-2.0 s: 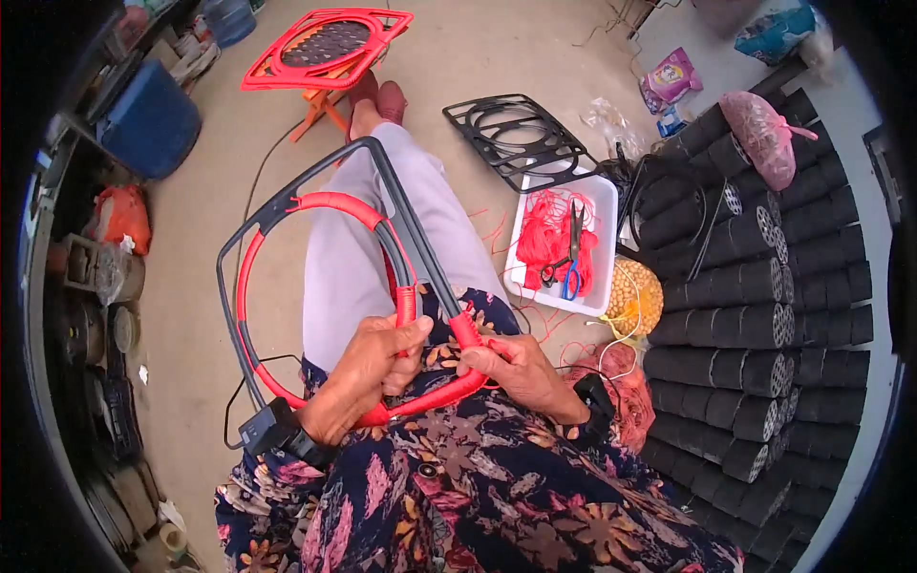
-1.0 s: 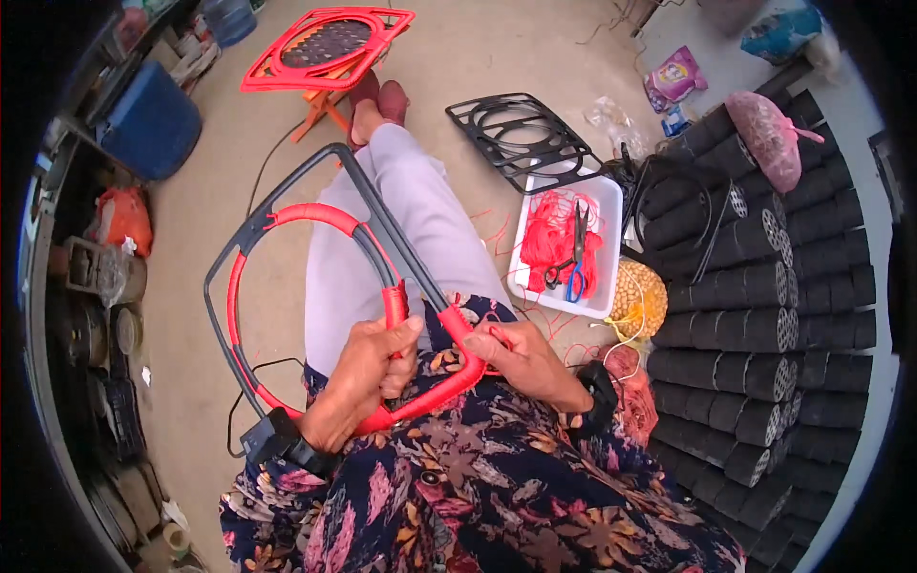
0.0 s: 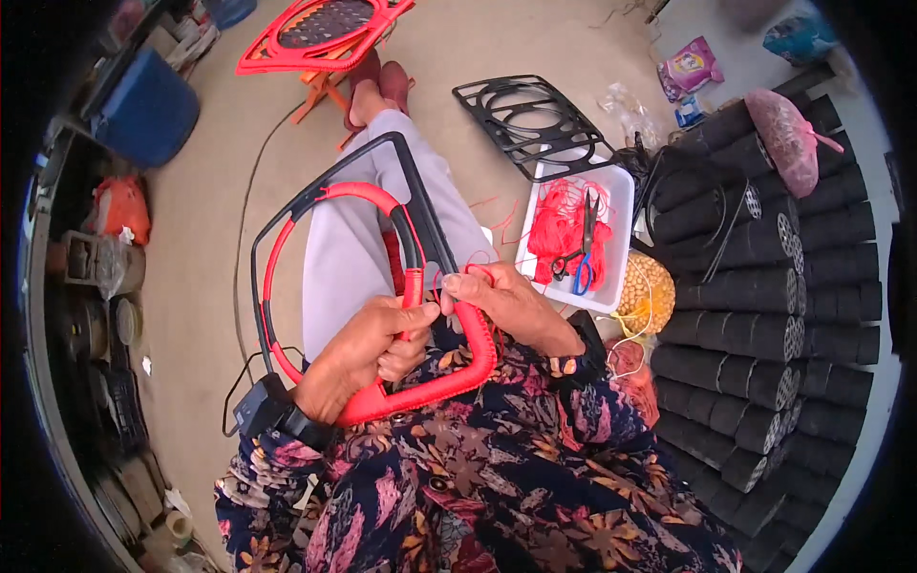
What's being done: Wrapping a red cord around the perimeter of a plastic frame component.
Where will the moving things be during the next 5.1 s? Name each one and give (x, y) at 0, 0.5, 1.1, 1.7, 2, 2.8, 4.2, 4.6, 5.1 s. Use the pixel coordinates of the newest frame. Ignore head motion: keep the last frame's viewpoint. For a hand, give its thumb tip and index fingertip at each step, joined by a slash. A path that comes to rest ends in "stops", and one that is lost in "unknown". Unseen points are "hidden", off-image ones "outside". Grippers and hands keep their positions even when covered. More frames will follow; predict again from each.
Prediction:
black plastic frame partly wrapped in red cord: (365, 279) (367, 279) (371, 276) (354, 261) (327, 221) (410, 84) (387, 185) (365, 196) (365, 196)
thin red cord strand: (467, 275) (474, 291) (483, 315) (487, 295) (513, 261) (511, 203) (446, 252) (431, 266) (431, 218)
left hand: (432, 304)/(425, 326) (437, 253)/(445, 278) (451, 218)/(462, 234) (435, 189)/(450, 210) (399, 144)/(412, 165) (498, 5)/(500, 45) (375, 135)/(418, 151) (401, 280)/(394, 254) (367, 258)/(388, 282)
right hand: (452, 282)/(453, 310) (451, 307)/(457, 334) (468, 317)/(468, 359) (487, 290)/(477, 323) (557, 229)/(537, 235) (495, 206)/(470, 209) (447, 260)/(441, 256) (449, 268)/(444, 259) (505, 189)/(490, 171)

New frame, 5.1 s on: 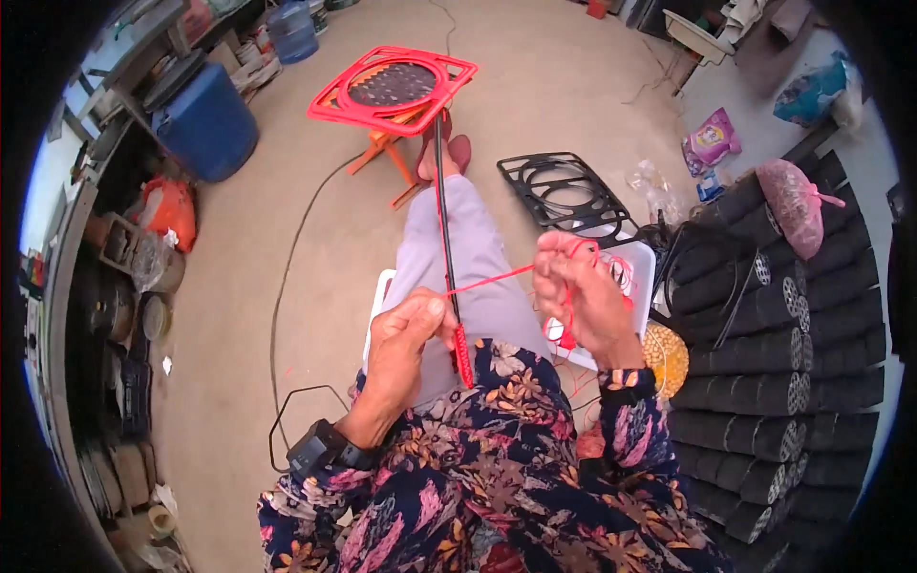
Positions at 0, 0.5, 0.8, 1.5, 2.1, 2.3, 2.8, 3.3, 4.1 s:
thin red cord strand: (494, 278) (498, 270) (497, 260) (507, 284) (548, 288) (528, 278) (538, 287) (594, 320) (559, 319)
left hand: (438, 303)/(452, 326) (409, 294)/(421, 321) (383, 291)/(398, 318) (373, 298)/(389, 328) (367, 287)/(372, 274) (434, 291)/(437, 270) (478, 285)/(481, 286) (531, 302)/(529, 306) (554, 324)/(553, 333)
right hand: (555, 259)/(544, 244) (554, 292)/(533, 283) (562, 289)/(542, 284) (565, 305)/(545, 279) (553, 294)/(524, 291) (523, 300)/(494, 309) (509, 316)/(476, 311) (560, 336)/(549, 326) (560, 336)/(550, 318)

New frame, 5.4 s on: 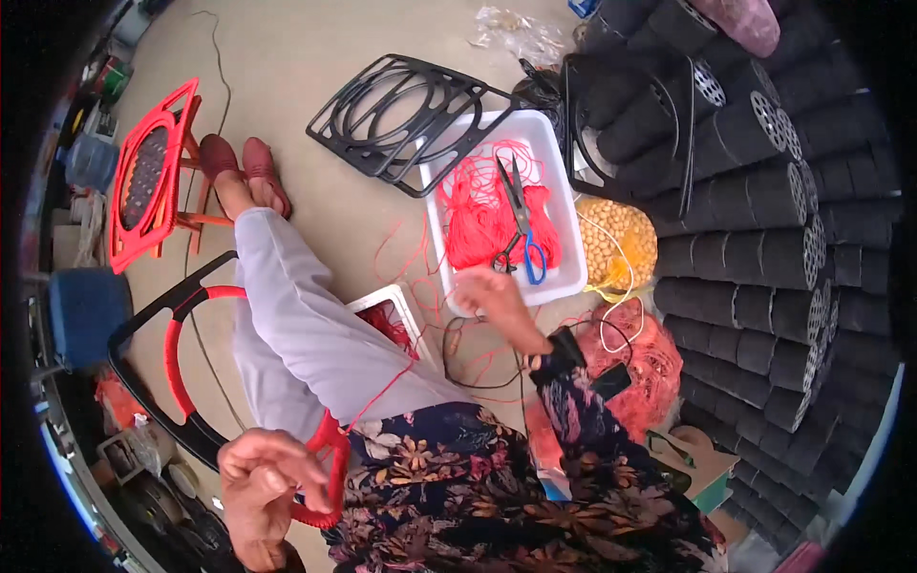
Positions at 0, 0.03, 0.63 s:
thin red cord strand: (394, 380) (394, 378) (366, 380)
left hand: (277, 475)/(299, 454) (258, 475)/(282, 455) (182, 486)/(218, 471)
right hand: (458, 291)/(451, 289) (471, 270)/(466, 268) (465, 230)/(484, 216)

